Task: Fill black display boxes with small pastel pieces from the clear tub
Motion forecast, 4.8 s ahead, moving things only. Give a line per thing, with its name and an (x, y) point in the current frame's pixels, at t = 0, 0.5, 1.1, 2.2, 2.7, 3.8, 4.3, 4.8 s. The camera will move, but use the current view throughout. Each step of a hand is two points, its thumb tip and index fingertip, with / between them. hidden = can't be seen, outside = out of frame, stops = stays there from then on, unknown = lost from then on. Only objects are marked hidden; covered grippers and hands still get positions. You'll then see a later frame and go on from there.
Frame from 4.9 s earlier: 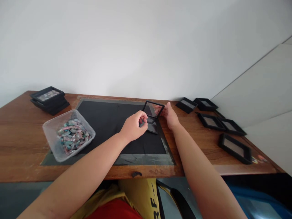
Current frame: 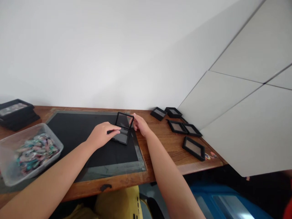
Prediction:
small pale patterned piece: (120, 131) hidden hidden (110, 127) hidden hidden hidden (111, 132)
left hand: (119, 131)/(121, 130) (115, 126)/(120, 121) (111, 127)/(112, 130) (114, 129)/(114, 128) (115, 130)/(116, 130) (113, 141)/(107, 140) (113, 137)/(109, 135) (112, 132)/(109, 135)

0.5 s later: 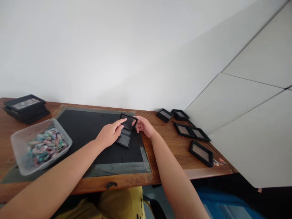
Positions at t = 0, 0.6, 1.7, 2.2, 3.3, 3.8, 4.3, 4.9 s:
left hand: (122, 125)/(126, 120) (117, 126)/(118, 129) (119, 128)/(120, 127) (120, 130)/(122, 129) (118, 140)/(113, 139) (119, 136)/(115, 134) (117, 131)/(114, 134) (118, 128)/(119, 129)

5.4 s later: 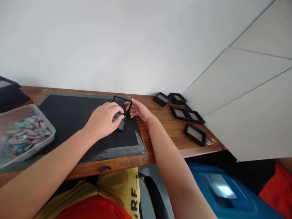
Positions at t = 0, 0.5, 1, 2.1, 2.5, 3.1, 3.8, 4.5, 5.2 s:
small pastel blue-pink piece: hidden hidden (26, 116) (40, 111) (119, 116) (117, 114) (117, 110) (119, 113) (118, 115)
left hand: (121, 114)/(123, 113) (20, 130)/(20, 124) (24, 115)/(26, 115) (40, 111)/(35, 112) (120, 116)/(116, 118) (116, 115)/(115, 117) (120, 107)/(117, 111) (121, 109)/(119, 114) (107, 112)/(108, 110)
right hand: (130, 98)/(125, 104) (139, 91)/(129, 98) (139, 92)/(130, 98) (137, 93)/(131, 98) (147, 92)/(141, 94) (115, 113)/(116, 115) (117, 113)/(118, 115) (117, 118)/(118, 111) (117, 118)/(119, 115)

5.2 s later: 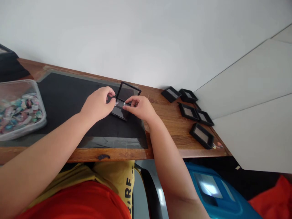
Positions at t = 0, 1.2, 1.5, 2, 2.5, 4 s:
small pastel blue-pink piece: (124, 105) (121, 108) (121, 102) (118, 102) hidden hidden
left hand: (113, 100)/(114, 98) (118, 105)/(115, 105) (122, 103)/(121, 93) (112, 102)/(114, 104) (21, 99)/(27, 96) (126, 86)/(115, 93)
right hand: (123, 107)/(125, 105) (121, 109)/(121, 108) (122, 103)/(121, 104) (123, 103)/(122, 102) (123, 97)/(124, 99) (123, 101)/(123, 102)

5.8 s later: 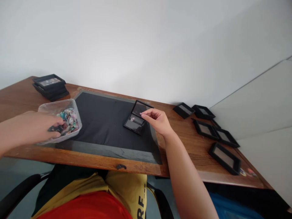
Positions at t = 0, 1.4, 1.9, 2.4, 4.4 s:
left hand: (60, 131)/(64, 127) (66, 117)/(66, 117) unknown
right hand: (140, 115)/(142, 115) (142, 115)/(143, 115) (142, 115)/(143, 115) (141, 120)/(141, 118) (140, 124)/(138, 120)

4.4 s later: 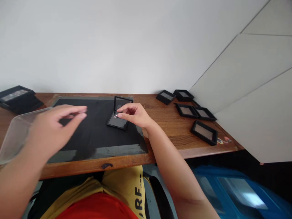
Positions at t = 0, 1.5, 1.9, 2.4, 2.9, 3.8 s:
small dusky pink piece: (86, 111) (113, 113) (114, 115) (121, 116) stops
left hand: (90, 113)/(92, 108) (114, 112)/(113, 111) (117, 113)/(115, 117) (108, 110)/(103, 106) (111, 118)/(106, 110) (114, 124)/(111, 118)
right hand: (116, 117)/(117, 113) (114, 118)/(112, 112) (113, 121)/(111, 113) (120, 119)/(121, 113) (118, 121)/(121, 115) (119, 119)/(120, 118)

